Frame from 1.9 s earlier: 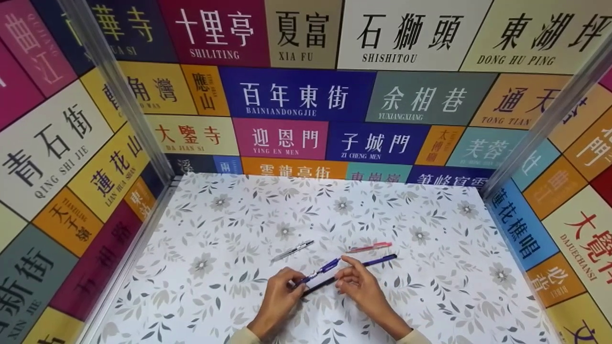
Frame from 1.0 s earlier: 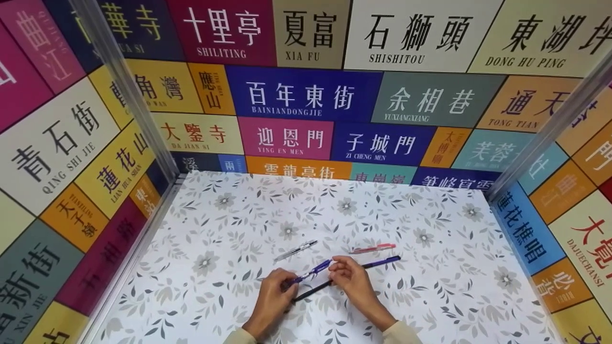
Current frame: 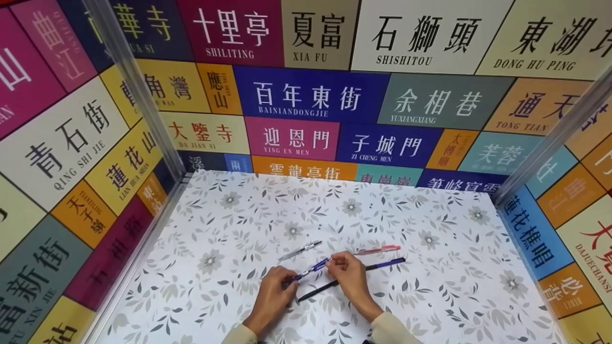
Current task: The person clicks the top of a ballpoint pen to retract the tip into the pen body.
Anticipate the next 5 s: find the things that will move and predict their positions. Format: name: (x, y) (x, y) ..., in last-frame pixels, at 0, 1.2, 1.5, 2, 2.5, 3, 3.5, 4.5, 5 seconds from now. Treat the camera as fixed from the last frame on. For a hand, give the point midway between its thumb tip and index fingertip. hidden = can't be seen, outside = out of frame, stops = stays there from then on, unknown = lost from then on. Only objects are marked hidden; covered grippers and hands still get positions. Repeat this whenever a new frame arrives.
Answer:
left hand: (304, 275) (298, 271) (297, 268) (296, 266) (303, 270) (316, 278) (321, 284) stops
right hand: (335, 256) (329, 257) (329, 255) (331, 255) (341, 259) (348, 267) (349, 270) (348, 275) (348, 276)

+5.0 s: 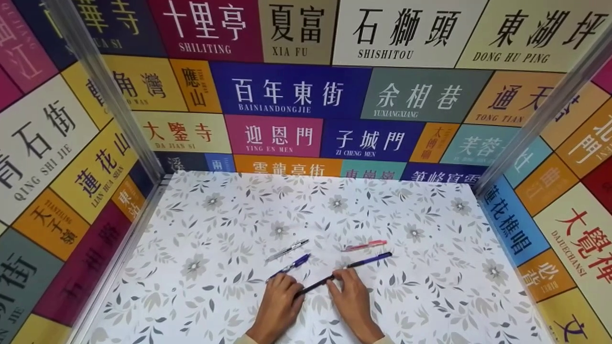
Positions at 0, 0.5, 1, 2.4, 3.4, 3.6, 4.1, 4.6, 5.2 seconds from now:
black pen: (314, 286) (313, 286) (315, 285) (327, 283) (336, 284) (338, 284) (342, 283) stops
left hand: (309, 287) (309, 287) (313, 287) (327, 284) (339, 286) (340, 287) (345, 288) stops
right hand: (336, 274) (335, 274) (337, 272) (353, 269) (358, 263) (357, 262) stops

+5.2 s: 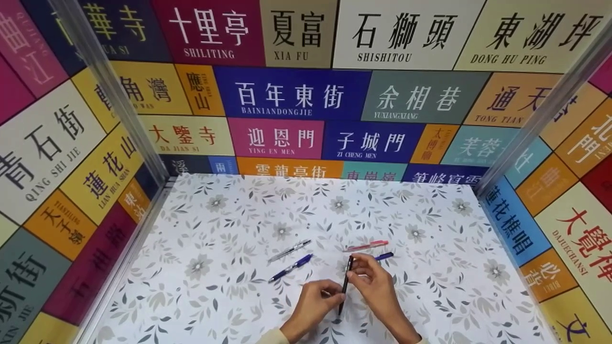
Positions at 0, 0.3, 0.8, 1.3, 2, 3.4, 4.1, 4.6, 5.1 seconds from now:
black pen: (345, 285) (346, 284) (347, 285) (348, 285) (347, 286) (348, 290) (346, 288) (341, 283) (332, 280)
left hand: (350, 290) (351, 289) (354, 289) (354, 290) (353, 290) (355, 295) (353, 292) (345, 288) (335, 284)

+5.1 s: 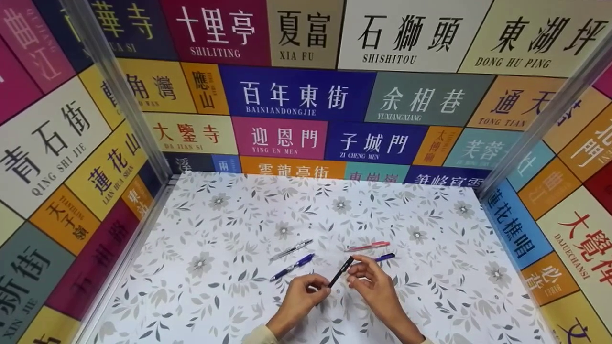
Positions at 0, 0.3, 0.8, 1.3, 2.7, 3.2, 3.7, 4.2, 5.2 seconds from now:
black pen: (334, 280) (330, 281) (323, 283) (319, 282) (314, 283) (315, 282) stops
left hand: (337, 284) (332, 283) (324, 284) (320, 284) (315, 285) (314, 284) (314, 283) (315, 279) (331, 275)
right hand: (355, 263) (353, 265) (349, 269) (347, 272) (341, 274) (340, 275) (339, 274) (344, 272) (362, 266)

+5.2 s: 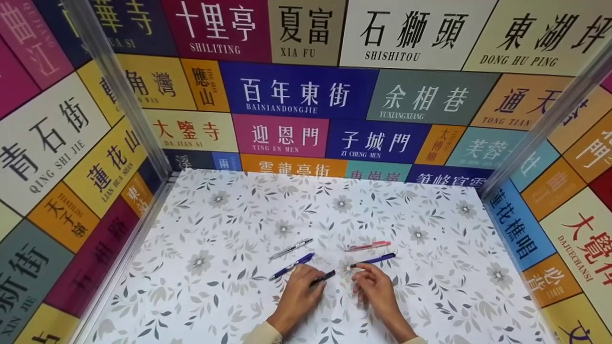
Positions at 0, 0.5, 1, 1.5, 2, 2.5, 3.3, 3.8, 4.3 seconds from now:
left hand: (331, 274) (343, 270) (351, 265) (358, 262) (362, 260) (367, 257) stops
right hand: (362, 266) (370, 263) (375, 261) (381, 260) (392, 257) (401, 255) stops

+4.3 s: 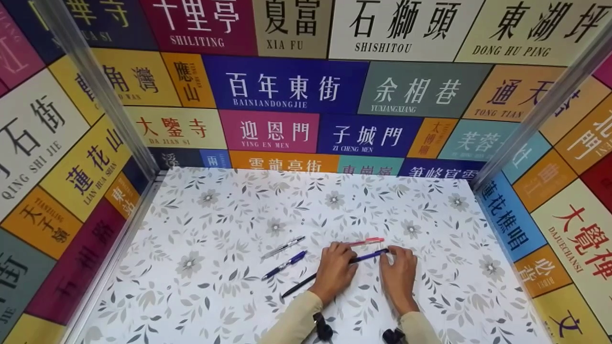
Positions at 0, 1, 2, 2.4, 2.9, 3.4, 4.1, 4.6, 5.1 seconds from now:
solid dark blue pen: (366, 256) (366, 257) (366, 256) (366, 257) (365, 259) (362, 262) (361, 268) (359, 272) (358, 275)
left hand: (362, 255) (362, 255) (361, 258) (362, 260) (363, 263) (363, 271) (364, 276) (363, 281) (363, 285)
right hand: (390, 247) (391, 248) (391, 245) (388, 243) (385, 240) (376, 243) (373, 247) (370, 249) (367, 251)

